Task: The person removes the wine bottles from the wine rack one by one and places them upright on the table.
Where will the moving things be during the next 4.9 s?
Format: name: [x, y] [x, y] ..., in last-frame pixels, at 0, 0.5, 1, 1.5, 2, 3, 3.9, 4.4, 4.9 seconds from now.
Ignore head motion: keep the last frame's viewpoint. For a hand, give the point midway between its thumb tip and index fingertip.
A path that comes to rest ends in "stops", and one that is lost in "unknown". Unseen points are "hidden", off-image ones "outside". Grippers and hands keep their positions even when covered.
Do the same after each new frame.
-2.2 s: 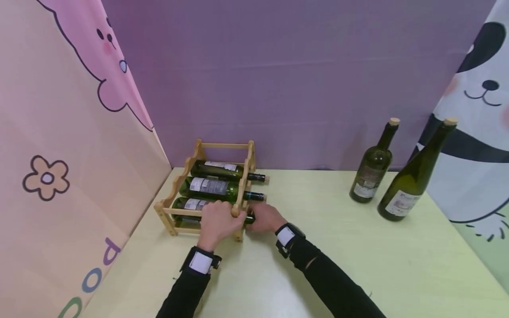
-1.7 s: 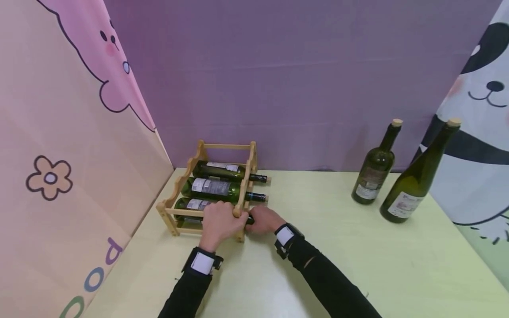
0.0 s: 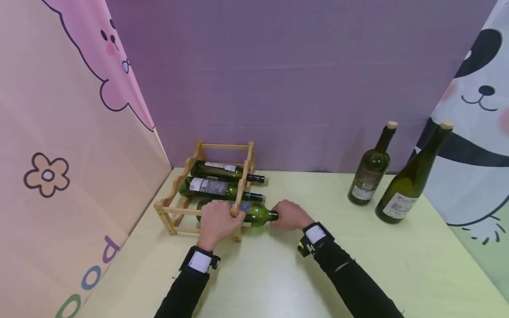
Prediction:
green wine bottle with white label: [241, 213] [253, 213] [270, 215] [283, 215] [292, 216] [299, 222] [301, 221] [298, 216] [295, 214]
left hand: [236, 216] [236, 218] [236, 218] [239, 214] [250, 200] [297, 221] [289, 224] [288, 224] [294, 228]
right hand: [277, 223] [293, 225] [312, 227] [327, 228] [335, 229] [339, 234] [325, 222] [337, 185] [334, 174]

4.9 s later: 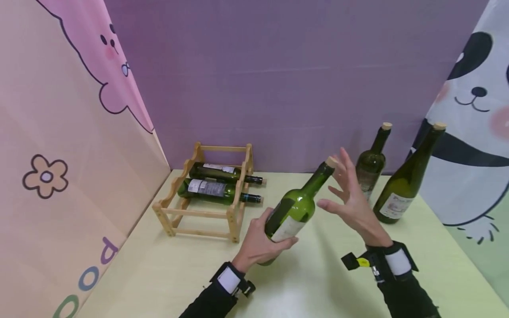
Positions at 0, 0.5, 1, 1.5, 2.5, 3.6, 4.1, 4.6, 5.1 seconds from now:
green wine bottle with white label: [292, 215] [296, 221] [299, 226] [301, 225] [329, 217] [402, 211] [420, 213] stops
left hand: [291, 228] [300, 232] [301, 233] [304, 233] [265, 206] [236, 217] stops
right hand: [330, 174] [302, 170] [288, 193] [298, 195] [329, 185] [404, 180] [423, 180] [427, 180] [418, 179]

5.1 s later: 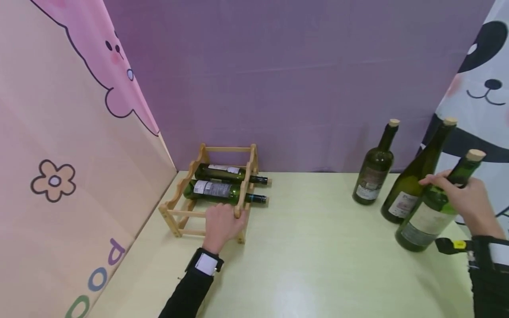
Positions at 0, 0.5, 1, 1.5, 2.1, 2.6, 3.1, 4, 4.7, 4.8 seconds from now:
right hand: [428, 178] [435, 169] [455, 167] [466, 166] [425, 173] [378, 184] [327, 189] [276, 189] [260, 191] [260, 191]

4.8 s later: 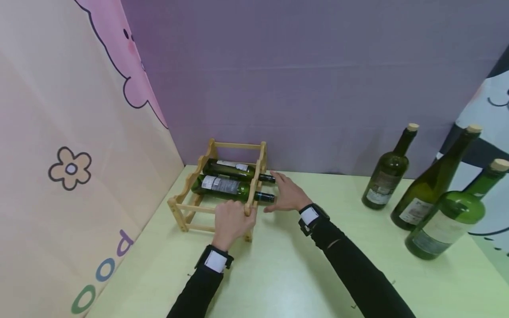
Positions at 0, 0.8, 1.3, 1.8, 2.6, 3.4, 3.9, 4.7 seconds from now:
green wine bottle with gray label and dark neck foil: [228, 187] [228, 187] [228, 187] [230, 187] [233, 185] [248, 187] [263, 188] [284, 192]
right hand: [269, 191] [260, 196] [261, 201] [267, 200] [271, 199] [287, 200] [301, 202] [326, 207]

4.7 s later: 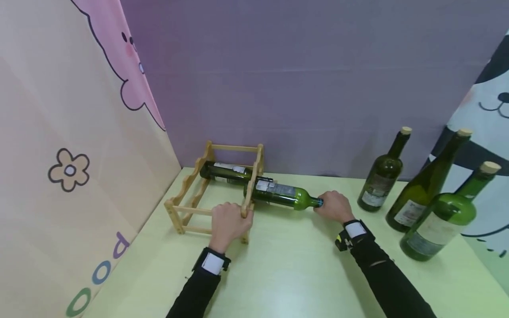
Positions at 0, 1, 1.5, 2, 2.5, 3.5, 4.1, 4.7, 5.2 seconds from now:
green wine bottle with gray label and dark neck foil: [281, 194] [302, 203] [305, 207] [308, 211] [310, 217] [305, 228] [304, 235] [306, 232] [309, 229]
left hand: [245, 216] [245, 217] [252, 211] [260, 203] [280, 209] [310, 226] [300, 235] stops
right hand: [322, 208] [350, 219] [356, 224] [361, 227] [363, 232] [364, 243] [358, 247] [343, 228] [357, 203]

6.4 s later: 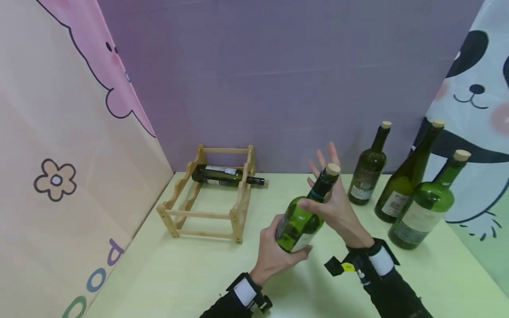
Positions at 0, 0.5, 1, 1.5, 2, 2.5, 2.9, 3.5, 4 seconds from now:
green wine bottle with gray label and dark neck foil: [300, 223] [301, 226] [301, 227] [306, 227] [320, 216] [340, 203] [356, 197] [371, 198] [371, 196]
left hand: [304, 232] [307, 234] [307, 235] [306, 231] [280, 211] [251, 200] [242, 202] [239, 215] [237, 215]
right hand: [318, 169] [292, 177] [298, 198] [307, 192] [323, 182] [343, 171] [358, 164] [371, 164] [371, 160]

